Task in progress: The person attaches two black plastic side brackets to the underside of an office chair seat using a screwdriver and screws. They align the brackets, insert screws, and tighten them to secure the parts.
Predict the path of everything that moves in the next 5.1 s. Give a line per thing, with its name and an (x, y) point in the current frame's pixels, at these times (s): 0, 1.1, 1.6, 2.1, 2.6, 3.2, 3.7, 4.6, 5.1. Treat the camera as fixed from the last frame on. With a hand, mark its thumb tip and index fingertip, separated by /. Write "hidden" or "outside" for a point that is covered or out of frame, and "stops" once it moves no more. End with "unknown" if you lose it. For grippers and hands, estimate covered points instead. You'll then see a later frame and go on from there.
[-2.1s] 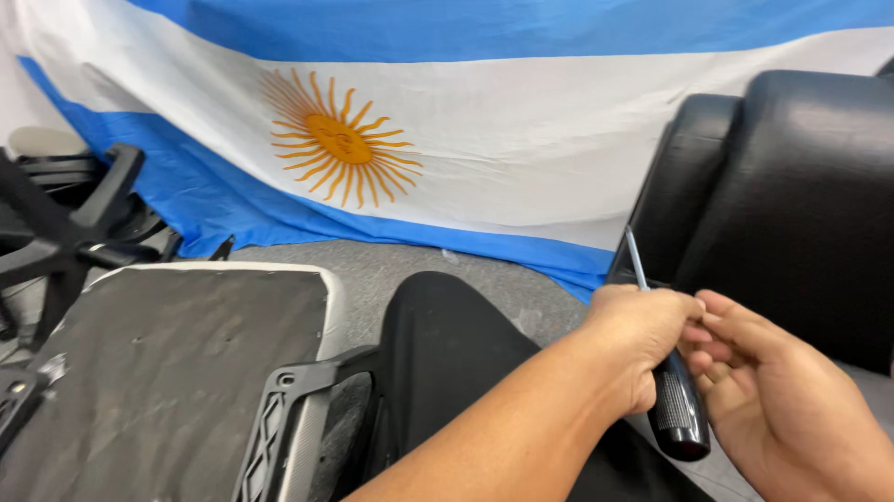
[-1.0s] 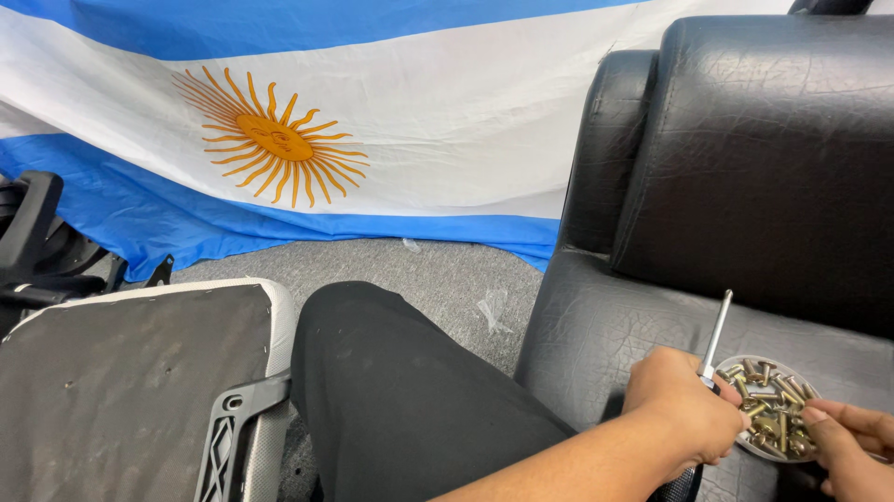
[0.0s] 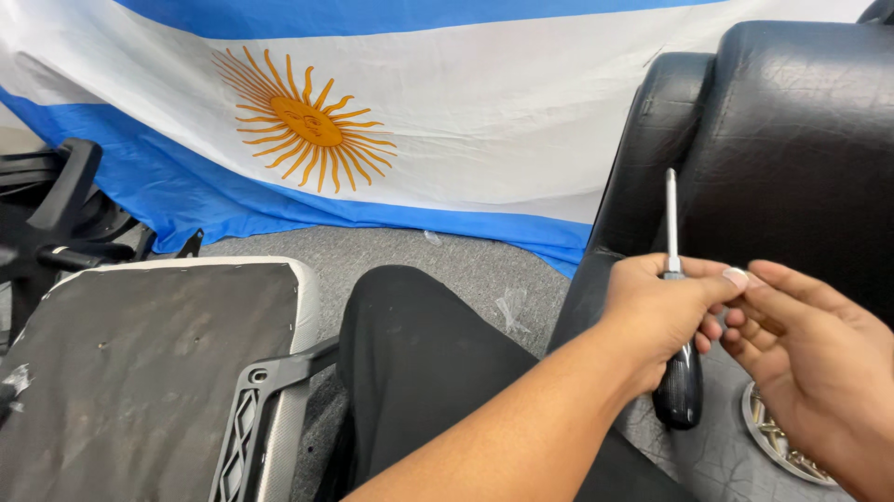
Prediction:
black-handled screwdriver: (676, 318) (295, 359) (275, 463) (274, 492) (253, 416) (256, 417) (257, 412) (245, 420) (244, 421)
metal screw with washer: (740, 283) (285, 299) (316, 386) (323, 357) (335, 328) (334, 329) (338, 323) (333, 309) (325, 308)
left hand: (744, 277)/(734, 282) (274, 296)/(290, 306) (251, 410)/(269, 415) (251, 438)/(257, 441) (309, 425)/(254, 423) (306, 435)/(259, 430) (303, 433)/(259, 425) (288, 417)/(249, 426) (287, 427)/(250, 435)
right hand: (760, 284)/(751, 270) (293, 289)/(290, 293) (315, 382)/(315, 389) (325, 354)/(327, 356) (336, 334)/(337, 333) (336, 333)/(339, 334) (338, 328)/(339, 328) (331, 311)/(335, 308) (328, 310)/(327, 311)

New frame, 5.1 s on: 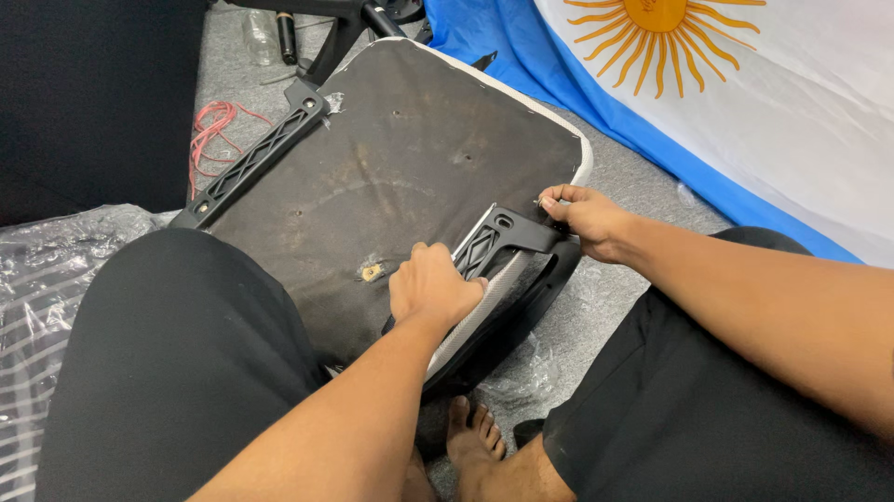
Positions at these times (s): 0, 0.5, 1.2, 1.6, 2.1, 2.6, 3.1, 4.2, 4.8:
black-handled screwdriver: (448, 261) (442, 260) (439, 262) (442, 266) (441, 266) (450, 266) (449, 271) (458, 242) (508, 173)
metal screw with washer: (539, 201) (574, 273) hidden hidden hidden (509, 208) (504, 224) (505, 223) (494, 213)
left hand: (483, 286)/(444, 275) (484, 293)/(445, 271) (474, 299)/(437, 281) (480, 300)/(444, 284) (483, 295)/(444, 272) (484, 292)/(443, 265) (484, 295)/(444, 264) (488, 238)/(458, 230) (468, 163)/(477, 171)
right hand: (542, 204)/(538, 204) (579, 261)/(569, 264) (474, 307)/(487, 303) (484, 303)/(495, 298) (527, 269)/(523, 280) (515, 210)/(512, 204) (506, 222)/(506, 215) (507, 223)/(514, 216) (528, 188)/(530, 168)

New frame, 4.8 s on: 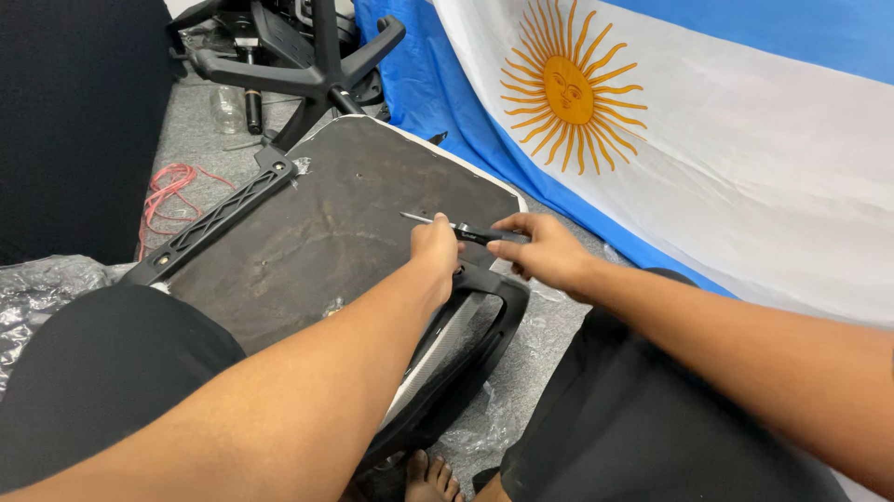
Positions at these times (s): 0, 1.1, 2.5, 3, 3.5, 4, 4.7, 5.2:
black-handled screwdriver: (472, 234) (496, 223) (469, 221) (465, 219) (467, 216) (473, 215) (464, 219) (464, 217)
left hand: (435, 223)/(443, 231) (448, 327)/(451, 270) (438, 339)/(448, 272) stops
right hand: (490, 248)/(492, 231) (516, 218)/(508, 205) (468, 206)/(486, 190) (460, 203)/(466, 200) (477, 205)/(467, 191) (487, 209)/(470, 188) (455, 198)/(466, 188) (468, 201)/(468, 196)

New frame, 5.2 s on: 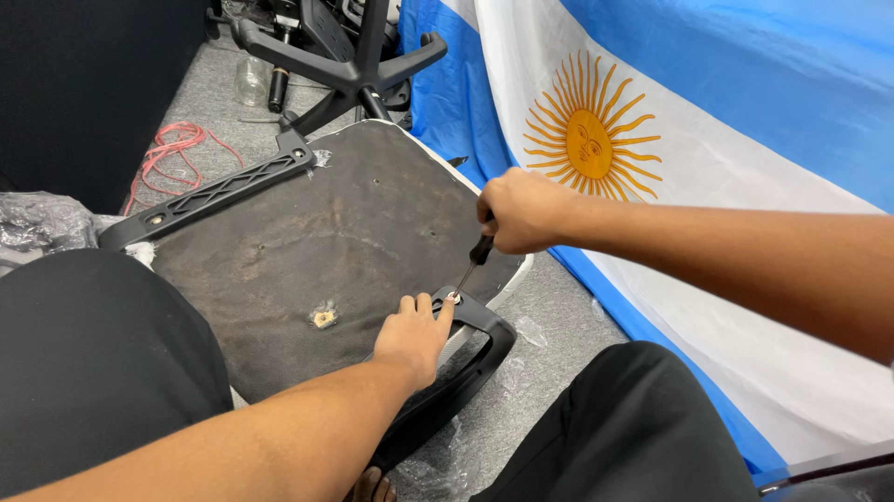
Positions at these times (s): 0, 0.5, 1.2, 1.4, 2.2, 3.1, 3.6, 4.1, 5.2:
left hand: (415, 365)/(444, 297) (418, 369)/(445, 297) (418, 370)/(441, 297) (421, 369)/(434, 297) (420, 364)/(418, 294) (417, 378)/(406, 323) (421, 384)/(408, 326) (427, 389)/(409, 328) (428, 382)/(411, 323)
right hand: (491, 232)/(491, 226) (509, 241)/(496, 222) (507, 238)/(493, 216) (497, 233)/(486, 216) (489, 249)/(482, 238) (498, 251)/(490, 236) (486, 243)/(507, 242) (497, 256)/(486, 246) (503, 255)/(502, 243)

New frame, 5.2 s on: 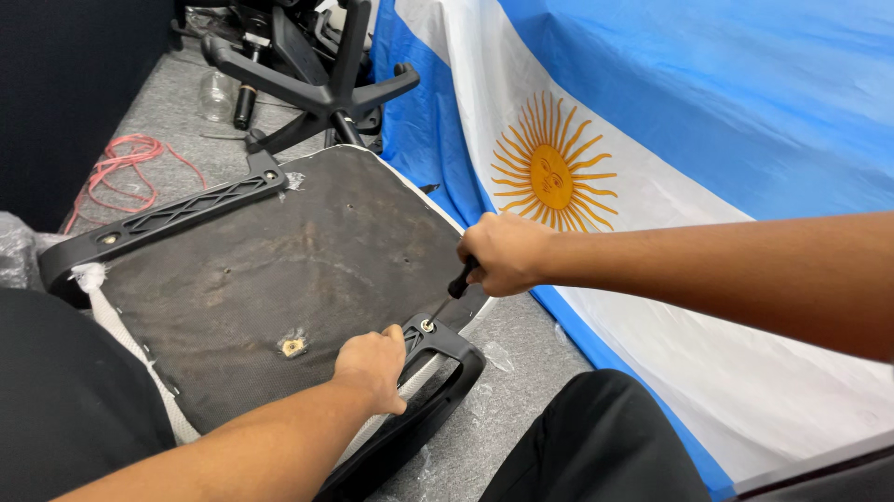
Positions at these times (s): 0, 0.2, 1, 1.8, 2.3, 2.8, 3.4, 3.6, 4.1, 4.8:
right hand: (477, 283)/(476, 271) (469, 280)/(486, 274) (436, 262)/(470, 251) (471, 265)/(499, 262) (485, 281)/(480, 257) (473, 276)/(473, 249) (462, 267)/(478, 261) (460, 266)/(493, 263) (471, 275)/(471, 257) (467, 256)/(471, 226)

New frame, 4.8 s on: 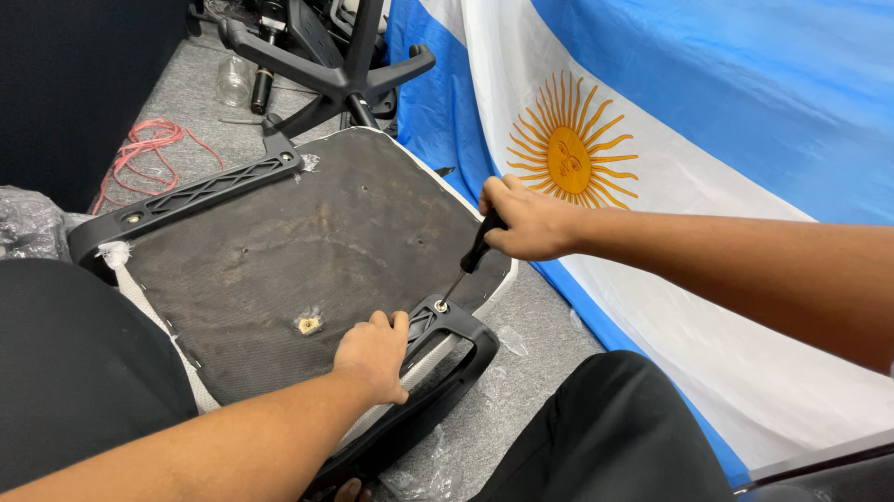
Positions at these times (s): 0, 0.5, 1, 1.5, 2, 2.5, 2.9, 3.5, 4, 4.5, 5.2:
left hand: (400, 404)/(390, 320) (401, 403)/(389, 325) (400, 400)/(389, 328) (404, 400)/(387, 336) (406, 400)/(387, 337) (405, 401)/(386, 341) (404, 401)/(387, 343) (407, 387)/(387, 343) stops
right hand: (482, 240)/(485, 210) (464, 239)/(489, 231) (463, 233)/(492, 225) (489, 233)/(495, 231) (495, 242)/(490, 231) (501, 253)/(499, 225) (490, 245)/(498, 228) (483, 244)/(497, 231) (491, 241)/(509, 235) (477, 239)/(493, 223) (467, 248)/(492, 237)

